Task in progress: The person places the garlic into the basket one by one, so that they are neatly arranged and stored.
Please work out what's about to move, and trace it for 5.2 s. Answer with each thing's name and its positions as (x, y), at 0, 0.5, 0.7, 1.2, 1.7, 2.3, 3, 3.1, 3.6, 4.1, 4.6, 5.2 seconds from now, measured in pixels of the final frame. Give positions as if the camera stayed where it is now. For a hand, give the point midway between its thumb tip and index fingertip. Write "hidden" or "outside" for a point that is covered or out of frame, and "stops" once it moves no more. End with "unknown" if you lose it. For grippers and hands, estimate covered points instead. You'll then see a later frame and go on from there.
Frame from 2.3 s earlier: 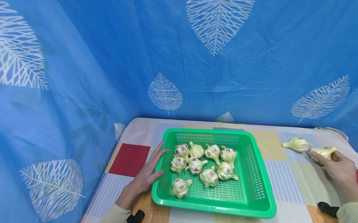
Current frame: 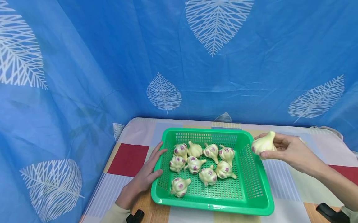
garlic bulb: (263, 145) (228, 153) (216, 158) (198, 170) (191, 185) stops
right hand: (262, 146) (225, 155) (213, 161) (195, 176) (190, 192) (186, 190) (184, 183) (183, 180) (195, 164) (238, 150) (293, 151) (312, 163)

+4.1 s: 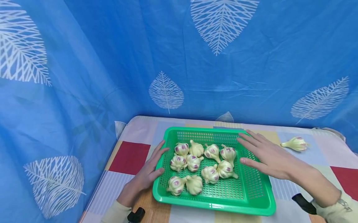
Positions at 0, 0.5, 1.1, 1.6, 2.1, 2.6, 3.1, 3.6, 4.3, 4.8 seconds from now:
garlic bulb: (296, 144) (296, 144) (296, 144) (296, 144) (296, 144) (298, 141) (297, 140) (304, 136) (315, 129) (281, 137)
right hand: (241, 150) (296, 152) (315, 164) (310, 161) (307, 148) (302, 138) (301, 139) (309, 133) (315, 123) (280, 134)

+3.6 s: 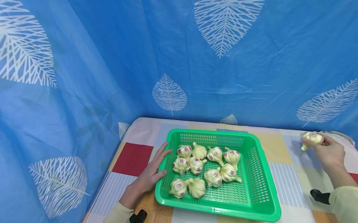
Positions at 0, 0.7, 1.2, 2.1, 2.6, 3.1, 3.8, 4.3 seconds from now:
garlic bulb: (312, 139) (322, 131) (286, 138) (248, 168) (233, 186) (228, 196) stops
right hand: (316, 137) (323, 126) (285, 137) (246, 169) (231, 189) (227, 200) stops

